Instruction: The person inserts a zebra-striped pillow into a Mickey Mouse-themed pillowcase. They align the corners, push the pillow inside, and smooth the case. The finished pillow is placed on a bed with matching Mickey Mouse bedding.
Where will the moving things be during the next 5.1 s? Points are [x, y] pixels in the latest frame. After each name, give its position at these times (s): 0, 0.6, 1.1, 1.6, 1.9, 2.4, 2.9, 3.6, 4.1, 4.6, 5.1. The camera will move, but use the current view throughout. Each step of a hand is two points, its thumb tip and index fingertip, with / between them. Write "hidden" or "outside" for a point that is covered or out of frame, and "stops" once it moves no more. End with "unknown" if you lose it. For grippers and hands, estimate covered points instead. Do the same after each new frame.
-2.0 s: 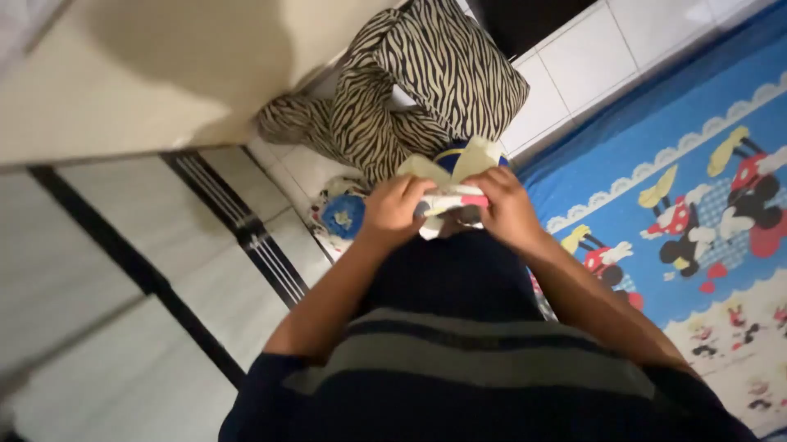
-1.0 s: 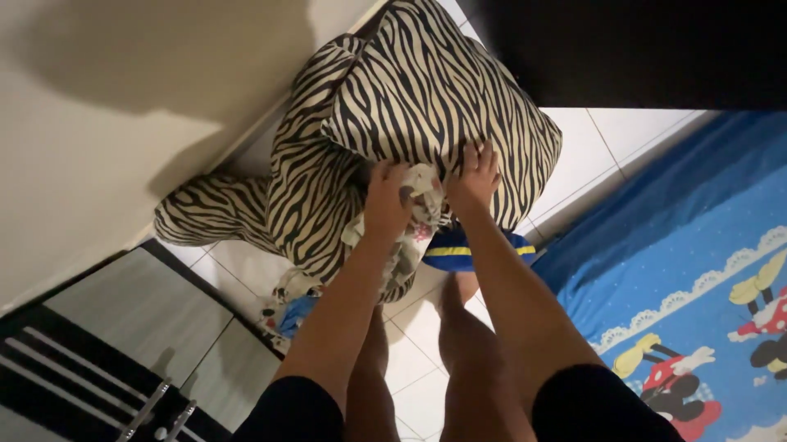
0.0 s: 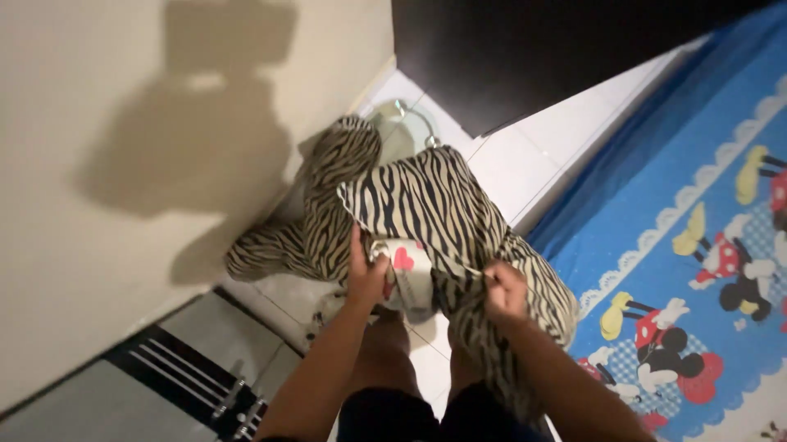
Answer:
zebra-striped rectangular pillow: [455, 246] [564, 395] outside outside outside outside outside outside outside outside outside
Mickey Mouse pillowcase: [406, 276] outside outside outside outside outside outside outside outside outside outside
left hand: [385, 256]/[353, 225] [433, 439]/[486, 403] outside outside outside outside outside outside outside outside outside
right hand: [491, 275]/[485, 285] outside outside outside outside outside outside outside outside outside outside

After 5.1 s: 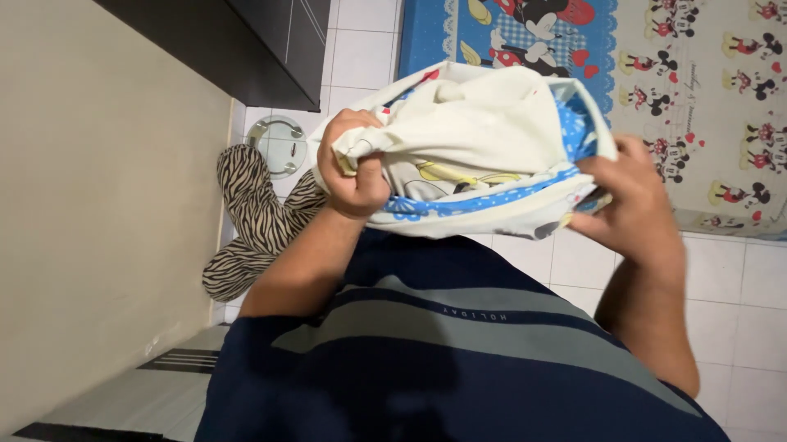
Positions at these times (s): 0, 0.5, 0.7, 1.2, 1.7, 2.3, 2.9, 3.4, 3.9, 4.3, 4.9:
zebra-striped rectangular pillow: [590, 204] [620, 128] [642, 164] [518, 195] [498, 183] [513, 160] [483, 110] [482, 91] [472, 87] [508, 110] [496, 68]
Mickey Mouse pillowcase: [467, 150] [448, 106] [461, 84] [391, 114] [384, 100] [369, 95] [341, 63] [345, 52] [348, 57] [379, 76] [374, 39]
left hand: [371, 145]/[375, 139] [356, 77]/[363, 67] [342, 32]/[353, 10] [311, 79]/[324, 32] [288, 65]/[302, 32] outside/[308, 29] outside [291, 67]/outside [293, 77]/[307, 5] [317, 126]/[352, 15] [318, 114]/[320, 38]
right hand: [549, 218]/[568, 166] [480, 152]/[519, 94] [486, 126]/[542, 131] [399, 168]/[440, 163] [390, 162]/[431, 122] [463, 146]/[451, 131] [380, 125]/[364, 98] [413, 99]/[420, 68] [384, 117]/[404, 147] [400, 97]/[404, 87] [374, 110]/[353, 61]

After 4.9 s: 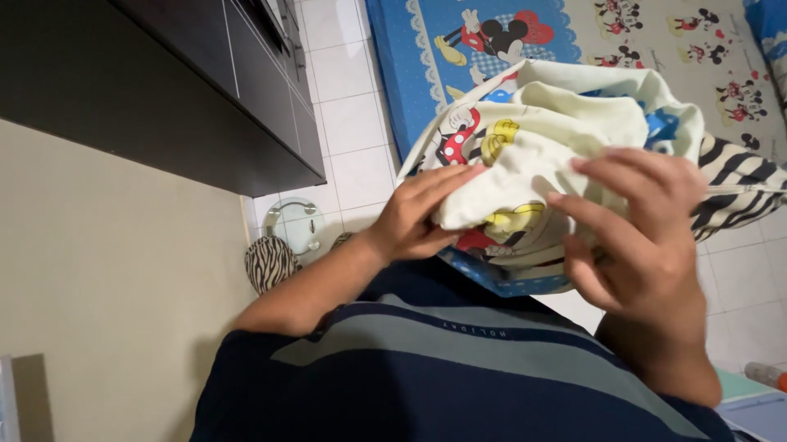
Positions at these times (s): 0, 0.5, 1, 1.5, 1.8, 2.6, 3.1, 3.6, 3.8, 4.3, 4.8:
zebra-striped rectangular pillow: [732, 184] [711, 194] [742, 159] [688, 152] [686, 145] [638, 108] [621, 115] [576, 156] [573, 160] [552, 164] [561, 162]
Mickey Mouse pillowcase: [547, 166] [548, 162] [544, 172] [513, 164] [516, 170] [515, 165] [500, 151] [442, 150] [474, 151] [460, 149] [477, 156]
left hand: [472, 233]/[470, 169] [477, 228]/[464, 184] [423, 207]/[414, 187] [405, 210]/[400, 181] [411, 231]/[406, 198] [382, 205]/[380, 179] [508, 233]/[514, 187] [535, 233]/[525, 187] [540, 278]/[554, 145] [512, 181]/[529, 181] [544, 248]/[532, 202]
right hand: [579, 231]/[558, 198] [510, 212]/[520, 200] [659, 196]/[650, 166] [573, 239]/[571, 206] [587, 196]/[643, 156] [674, 190]/[686, 173] [652, 192]/[645, 173] [598, 209]/[634, 159] [567, 198]/[578, 182] [573, 207]/[553, 184] [554, 207]/[535, 195]

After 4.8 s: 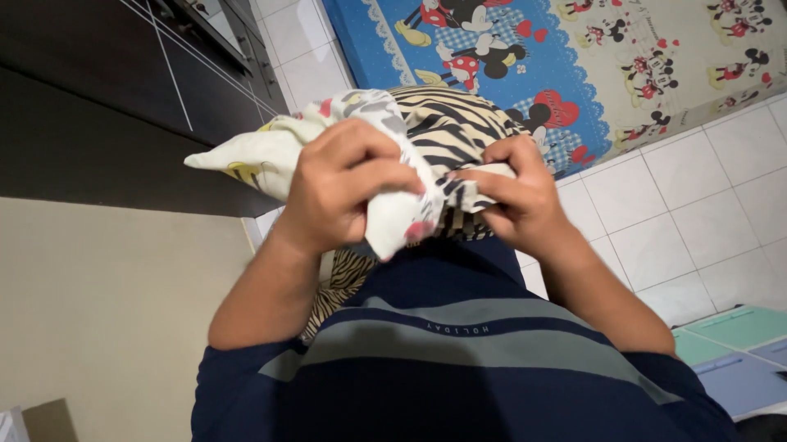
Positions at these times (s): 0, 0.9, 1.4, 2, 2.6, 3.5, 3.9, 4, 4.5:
zebra-striped rectangular pillow: [457, 138] [464, 105] [460, 97] [487, 107] [465, 91] [468, 183] [468, 213] [462, 216] [470, 213]
Mickey Mouse pillowcase: [344, 153] [379, 161] [371, 157] [378, 156] [380, 149] [368, 146] stops
left hand: [432, 233]/[418, 187] [448, 205]/[429, 156] [439, 199]/[430, 140] [413, 160]/[436, 149] [408, 170]/[414, 141] [411, 196]/[425, 125] [429, 177]/[418, 146] [436, 185]/[419, 154] [400, 143]/[399, 128]
right hand: [481, 181]/[455, 174] [478, 191]/[510, 183] [482, 220]/[499, 179] [509, 171]/[520, 170] [502, 200]/[519, 190] [453, 192]/[496, 126] [518, 175]/[522, 150] [498, 173]/[513, 149] [506, 165]/[509, 157]

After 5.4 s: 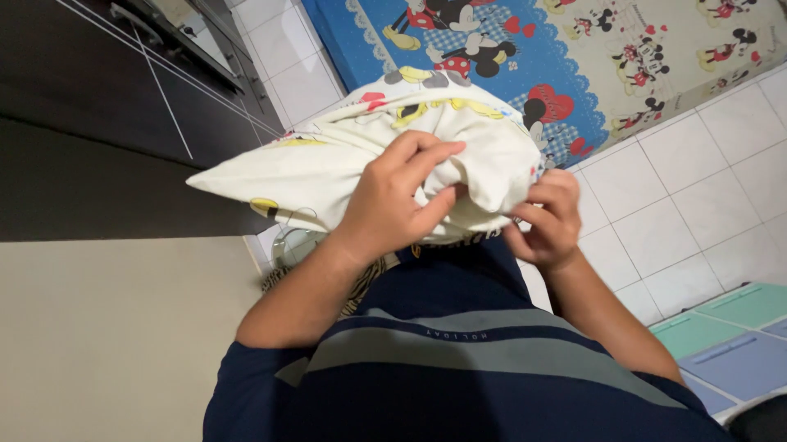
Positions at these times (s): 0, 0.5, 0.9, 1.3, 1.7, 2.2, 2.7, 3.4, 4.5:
zebra-striped rectangular pillow: [473, 238] hidden hidden hidden hidden [387, 134] [389, 157] [423, 165] [359, 242]
Mickey Mouse pillowcase: [393, 153] [400, 165] [407, 171] [458, 171] [505, 163] [532, 168] [546, 154] [571, 163] [537, 227]
left hand: [452, 184]/[462, 144] [466, 215]/[498, 159] [473, 221]/[501, 169] [408, 200]/[373, 150] [457, 201]/[413, 187] [443, 240]/[444, 211] [436, 218]/[429, 164] [436, 195]/[438, 174] [468, 218]/[465, 215]
right hand: [504, 217]/[511, 209] [507, 231]/[507, 152] [503, 208]/[508, 171] [647, 198]/[651, 192] [600, 241]/[602, 241] [481, 214]/[496, 187] [507, 237]/[509, 189] [583, 219]/[570, 208] [518, 246]/[521, 217]

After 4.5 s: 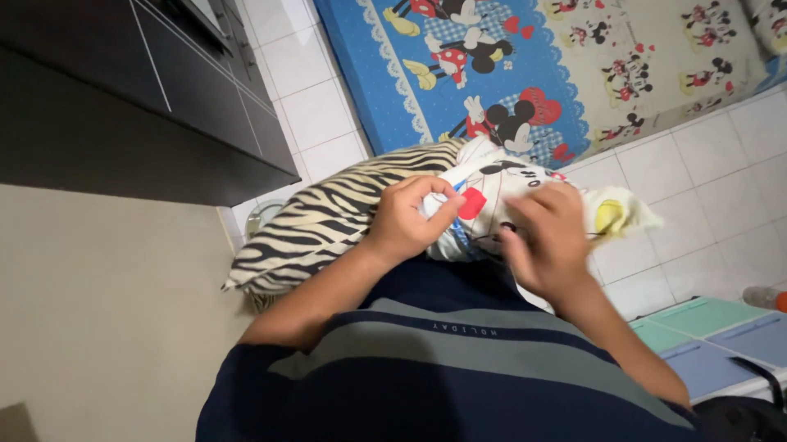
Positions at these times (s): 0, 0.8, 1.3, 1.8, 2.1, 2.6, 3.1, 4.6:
zebra-striped rectangular pillow: [344, 211] [345, 202] [358, 187] [356, 201] [346, 205] [342, 206] [354, 165] [337, 165]
Mickey Mouse pillowcase: [523, 211] [498, 216] [503, 217] [500, 208] [491, 205] [488, 200] [499, 160] [491, 193]
left hand: [455, 197]/[453, 194] [429, 213]/[430, 199] [453, 236]/[450, 225] [448, 178]/[444, 169] [410, 181]/[409, 179] [408, 175]/[412, 165] [409, 218]/[411, 223] [426, 203]/[410, 198]
right hand: [502, 228]/[508, 201] [493, 200]/[508, 209] [480, 188]/[470, 154] [449, 199]/[450, 195] [480, 199]/[465, 196] [475, 196]/[467, 184] [464, 197]/[468, 194] [447, 222]/[441, 216]

